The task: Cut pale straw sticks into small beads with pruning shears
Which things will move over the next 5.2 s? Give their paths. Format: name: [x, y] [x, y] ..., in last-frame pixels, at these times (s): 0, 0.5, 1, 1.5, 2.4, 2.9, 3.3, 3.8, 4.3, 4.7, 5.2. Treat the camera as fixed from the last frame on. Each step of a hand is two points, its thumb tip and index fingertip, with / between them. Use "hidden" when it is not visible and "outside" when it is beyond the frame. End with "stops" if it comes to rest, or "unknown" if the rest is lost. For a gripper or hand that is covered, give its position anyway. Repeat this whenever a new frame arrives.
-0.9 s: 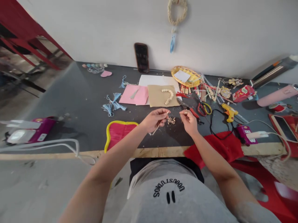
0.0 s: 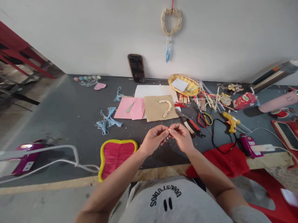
pale straw stick: [166, 132] [167, 135] [169, 135] [169, 135] [170, 136] [171, 138] [171, 140] [172, 140] [171, 140] [171, 139] [164, 134]
left hand: [170, 130]/[169, 133] [170, 135]/[169, 138] [170, 135]/[170, 138] [169, 136]/[170, 138] [170, 136]/[170, 140] [173, 138]/[171, 142] [174, 141]/[171, 145] [174, 141]/[172, 143] [173, 141]/[171, 144] [173, 140]/[171, 143] [167, 134]/[166, 136]
right hand: [170, 130]/[171, 130] [170, 136]/[170, 134] [172, 135]/[170, 133] [172, 133]/[172, 135] [173, 135]/[172, 133] [174, 138]/[172, 137] [175, 140]/[172, 140] [174, 140]/[172, 139] [174, 141]/[172, 139] [173, 139]/[171, 138] [177, 134]/[173, 133]

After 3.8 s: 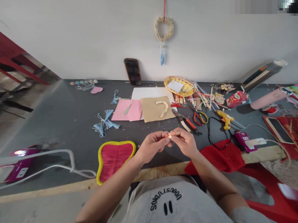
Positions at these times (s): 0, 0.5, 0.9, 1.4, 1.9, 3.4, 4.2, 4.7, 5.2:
pale straw stick: [169, 138] [168, 138] [168, 137] [161, 133] [159, 132] [158, 127] [164, 130] [166, 129] [162, 129]
pruning shears: [184, 121] [184, 121] [184, 121] [184, 121] [182, 118] [171, 121] [174, 124] stops
left hand: [171, 138]/[170, 140] [170, 138]/[168, 141] [170, 138]/[168, 140] [165, 132]/[163, 135] [162, 131]/[161, 134] [165, 122]/[165, 127] [170, 128]/[170, 133] [170, 129]/[167, 135] [168, 128]/[167, 131]
right hand: [171, 137]/[169, 137] [171, 138]/[169, 137] [170, 137]/[168, 136] [175, 133]/[170, 132] [181, 125]/[184, 123] [178, 130]/[172, 124] [176, 130]/[171, 118] stops

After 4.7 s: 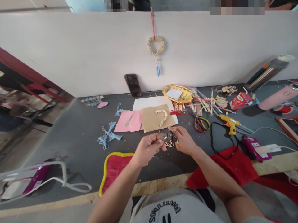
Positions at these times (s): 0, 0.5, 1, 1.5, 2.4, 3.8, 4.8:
left hand: [165, 140]/[163, 146] [164, 139]/[163, 142] [163, 139]/[164, 146] [161, 137]/[162, 139] stops

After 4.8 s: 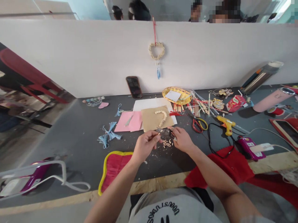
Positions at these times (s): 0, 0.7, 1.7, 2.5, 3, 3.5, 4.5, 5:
left hand: [161, 136]/[159, 138] [160, 135]/[159, 140] [160, 136]/[158, 137] [160, 135]/[158, 137] [161, 136]/[159, 142] [159, 137]/[159, 143] [161, 135]/[160, 139] [160, 139]/[157, 144]

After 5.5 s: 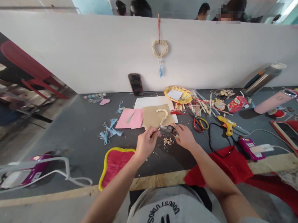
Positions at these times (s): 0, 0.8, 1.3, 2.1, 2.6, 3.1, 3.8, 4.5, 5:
pale straw stick: [156, 132] [159, 134] [159, 136] [161, 136] [162, 143] [164, 159] [161, 163] [163, 169] [162, 173]
pruning shears: [171, 129] [171, 131] [171, 132] [183, 123] [178, 125] [176, 127] [174, 128] [173, 129] [173, 130]
left hand: [160, 132]/[158, 133] [163, 135]/[159, 139] [162, 138]/[160, 141] [163, 136]/[163, 134] [165, 143]/[164, 141] [167, 159]/[166, 157] [164, 163]/[164, 161] [166, 171]/[164, 168] [166, 173]/[165, 171]
right hand: [175, 135]/[171, 125] [176, 136]/[169, 127] [177, 135]/[170, 127] [181, 124]/[183, 120] [176, 127]/[179, 130] [175, 129]/[178, 131] [174, 131]/[178, 133] stops

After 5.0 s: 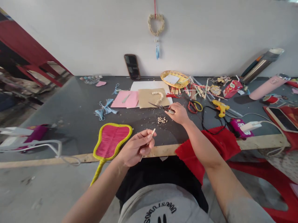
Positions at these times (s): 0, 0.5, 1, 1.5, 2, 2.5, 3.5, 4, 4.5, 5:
pale straw stick: [150, 137] [147, 137] [148, 122] [148, 107] [147, 106] [149, 107] [149, 110] stops
pruning shears: [166, 108] [166, 110] [167, 108] [171, 95] [170, 106] [164, 111] [163, 112] [164, 114] stops
left hand: [153, 136]/[154, 136] [149, 137]/[151, 137] [151, 122]/[151, 124] [152, 102]/[153, 102] [149, 103]/[151, 106] [151, 104]/[152, 108] [153, 107]/[153, 112] stops
right hand: [166, 111]/[170, 113] [165, 112]/[170, 113] [166, 110]/[170, 112] [169, 105]/[170, 105] [171, 112]/[169, 109] [170, 116]/[167, 113] [168, 116]/[165, 112] [171, 117]/[165, 107] stops

